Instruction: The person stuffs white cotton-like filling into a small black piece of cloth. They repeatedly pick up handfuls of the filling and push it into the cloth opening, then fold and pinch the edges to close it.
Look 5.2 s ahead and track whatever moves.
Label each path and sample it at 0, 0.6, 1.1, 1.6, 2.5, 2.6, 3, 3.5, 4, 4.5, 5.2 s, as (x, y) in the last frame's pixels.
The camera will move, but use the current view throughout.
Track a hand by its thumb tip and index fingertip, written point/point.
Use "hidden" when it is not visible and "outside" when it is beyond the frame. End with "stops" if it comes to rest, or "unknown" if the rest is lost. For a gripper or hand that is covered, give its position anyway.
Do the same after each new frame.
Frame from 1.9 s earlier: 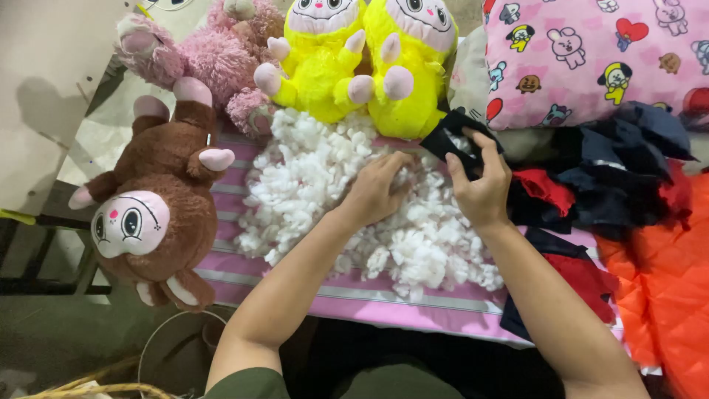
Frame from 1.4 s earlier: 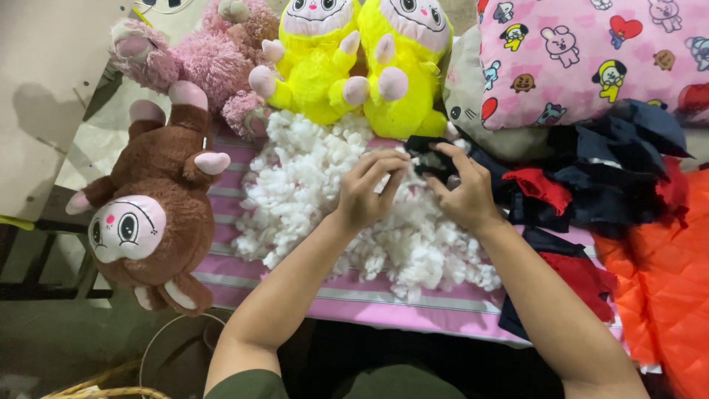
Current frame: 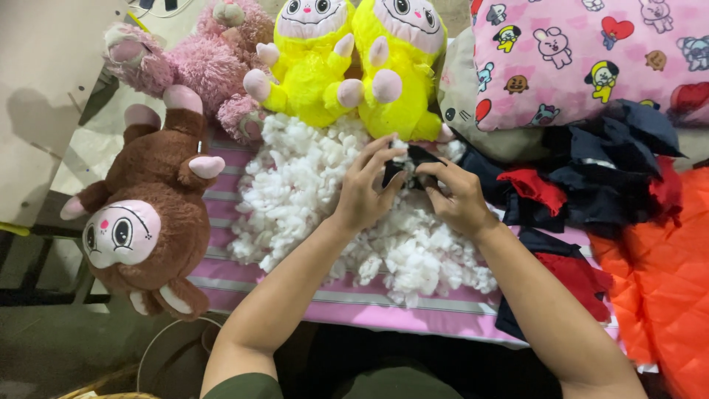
small black cloth pouch: (411, 166) (410, 174) (413, 174) (414, 177) (417, 179) (418, 179) (415, 178) (414, 166) (416, 169) (445, 149) (436, 152)
tuft of white filling: (403, 163) (408, 166) (415, 173) hidden hidden hidden hidden hidden hidden hidden hidden
left hand: (403, 168)/(405, 152) (407, 173)/(407, 158) (406, 176)/(410, 168) (401, 171)/(415, 168) (404, 173)/(420, 171) (403, 174)/(421, 172) (394, 167)/(412, 167) (399, 177)/(409, 163) (405, 183)/(412, 173) (415, 193)/(420, 180) (413, 185)/(417, 172)
right hand: (428, 175)/(414, 170) (422, 170)/(419, 167) (424, 176)/(425, 161) (419, 176)/(421, 173) (416, 173)/(421, 173) (417, 174)/(422, 172) (403, 186)/(408, 175) (411, 181)/(425, 168) (413, 183)/(417, 168) (437, 158)/(459, 148) (424, 168)/(446, 151)

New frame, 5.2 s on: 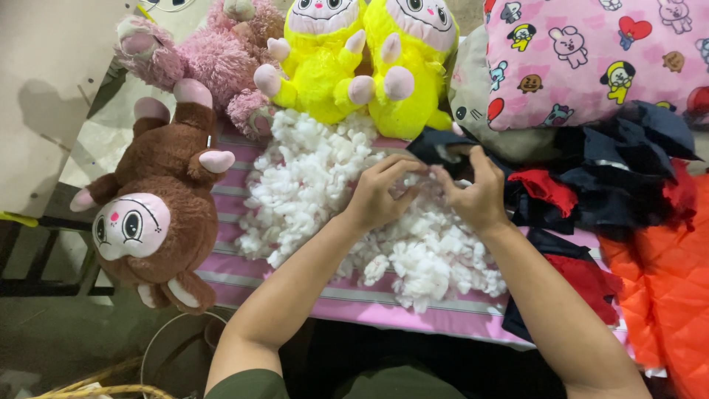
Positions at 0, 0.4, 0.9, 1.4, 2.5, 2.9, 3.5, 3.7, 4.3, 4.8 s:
small black cloth pouch: (445, 151) (445, 151) (420, 174) (425, 169) (424, 163) (424, 168) (426, 165) (423, 167) (426, 166) (425, 173)
tuft of white filling: (412, 181) (398, 166) (418, 168) (416, 173) (429, 173) hidden hidden hidden hidden hidden
left hand: (422, 184)/(427, 170) (408, 172)/(428, 168) (421, 173)/(415, 174) (416, 170)/(418, 164) (418, 183)/(424, 166) (418, 183)/(421, 176) (421, 177)/(425, 171) (417, 180)/(415, 175) (419, 174)/(416, 160) (420, 176)/(419, 175)
right hand: (433, 167)/(456, 150) (442, 158)/(456, 150) (415, 189)/(422, 164) (418, 182)/(418, 167) (429, 177)/(432, 167) (435, 173)/(438, 178) (435, 183)/(434, 174) (431, 181)/(426, 169) (431, 179)/(436, 172) (424, 187)/(425, 167)

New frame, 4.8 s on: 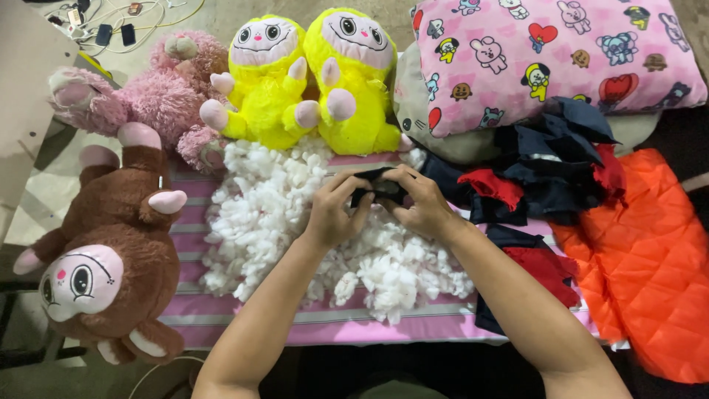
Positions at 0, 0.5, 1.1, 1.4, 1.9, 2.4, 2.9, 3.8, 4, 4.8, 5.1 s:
left hand: (373, 189)/(372, 189) (369, 190)/(372, 184) (379, 193)/(381, 182) (377, 190)/(382, 180) (375, 184)/(375, 182) (376, 189)/(371, 185) (374, 186)/(376, 184) (372, 188)/(375, 171) (372, 187)/(374, 167) (378, 201)/(366, 170) (367, 187)/(361, 178)
right hand: (381, 199)/(377, 180) (380, 199)/(369, 189) (380, 203)/(374, 193) (376, 201)/(372, 187) (376, 195)/(376, 186) (376, 189)/(385, 186) (374, 191)/(382, 184) (376, 198)/(378, 183) (377, 201)/(383, 160) (386, 185)/(381, 176) (379, 192)/(373, 176)

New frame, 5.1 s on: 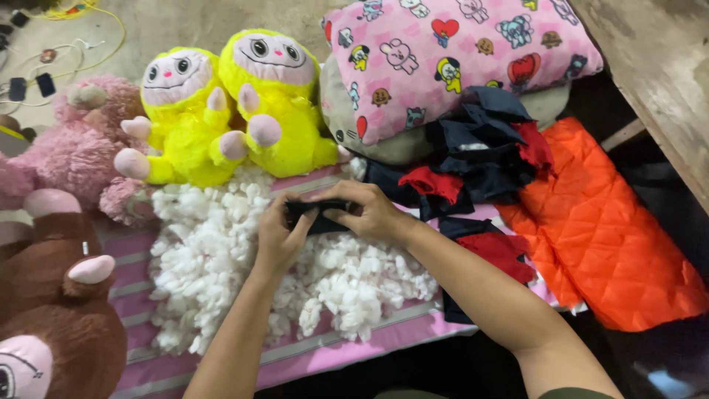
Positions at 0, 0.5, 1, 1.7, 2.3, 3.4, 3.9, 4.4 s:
small black cloth pouch: (319, 215) (320, 212) (317, 205) (322, 203) (309, 196) (319, 199) (321, 195) (377, 175)
left hand: (312, 207)/(304, 200) (307, 203)/(312, 185) (306, 201)/(300, 179) (324, 211)/(311, 191) (316, 210)/(300, 182) (312, 205)/(301, 188) (303, 201)/(297, 190) (360, 177)/(351, 166)
right hand: (319, 213)/(309, 198) (323, 206)/(310, 189) (330, 210)/(313, 181) (332, 204)/(327, 193) (316, 225)/(311, 203) (345, 165)/(341, 158) (528, 230)/(530, 216) (539, 268)/(556, 248)

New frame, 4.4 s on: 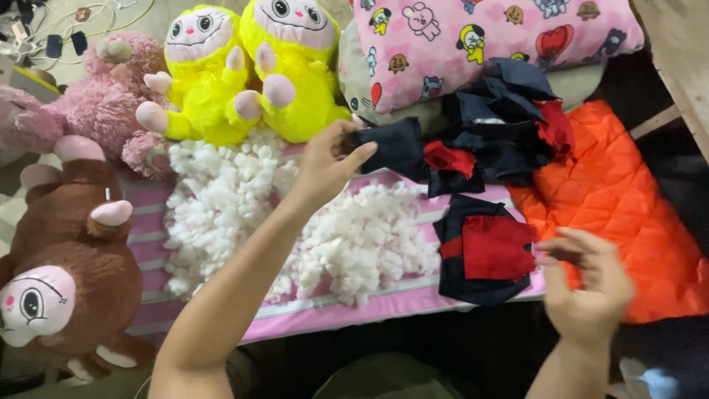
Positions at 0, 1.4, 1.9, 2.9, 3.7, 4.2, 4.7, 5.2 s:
small black cloth pouch: (390, 145) (406, 141) stops
small black cloth pouch: hidden hidden hidden (463, 229) (393, 206) (334, 200) (319, 174) (332, 176)
flat red cloth piece: (496, 247) (509, 236) (499, 230) (507, 237) (491, 225) (497, 227) stops
stack of dark cloth pieces: (480, 254) (476, 255) (473, 251) (485, 251) (472, 234) (468, 219) stops
left hand: (373, 146)/(365, 135) (439, 272)/(457, 261) (463, 266)/(468, 248) (459, 224)/(473, 209) (375, 177)/(391, 178) (318, 173)/(329, 167) (318, 183)/(288, 146) (315, 176)/(295, 153)
right hand: (546, 250)/(565, 232) (534, 236)/(537, 227) (489, 244)/(499, 229) (479, 267)/(505, 225) (463, 250)/(471, 222) (374, 227)/(376, 185) (337, 164)/(335, 160) (333, 176)/(333, 174)

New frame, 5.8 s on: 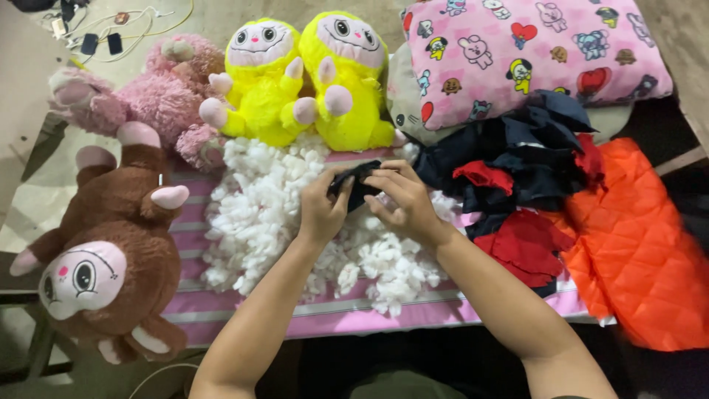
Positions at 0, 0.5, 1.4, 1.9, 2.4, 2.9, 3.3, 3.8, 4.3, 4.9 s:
tuft of white filling: hidden hidden hidden hidden hidden hidden (359, 202) (368, 186) (364, 189) (363, 189)
left hand: (350, 177)/(352, 173) (354, 183)/(349, 169) (358, 177)/(370, 176) (360, 184)/(366, 175) (338, 179)/(351, 183) (343, 179)/(353, 173) (340, 181)/(353, 173) (360, 194)/(358, 185) (364, 198)/(365, 178) (364, 195)/(368, 174)
right hand: (365, 194)/(364, 183) (363, 187)/(365, 167) (366, 186)/(365, 185) (373, 186)/(368, 188) (368, 191)/(365, 196) (362, 207)/(368, 191) (365, 210)/(361, 199) (368, 192)/(368, 180) stops

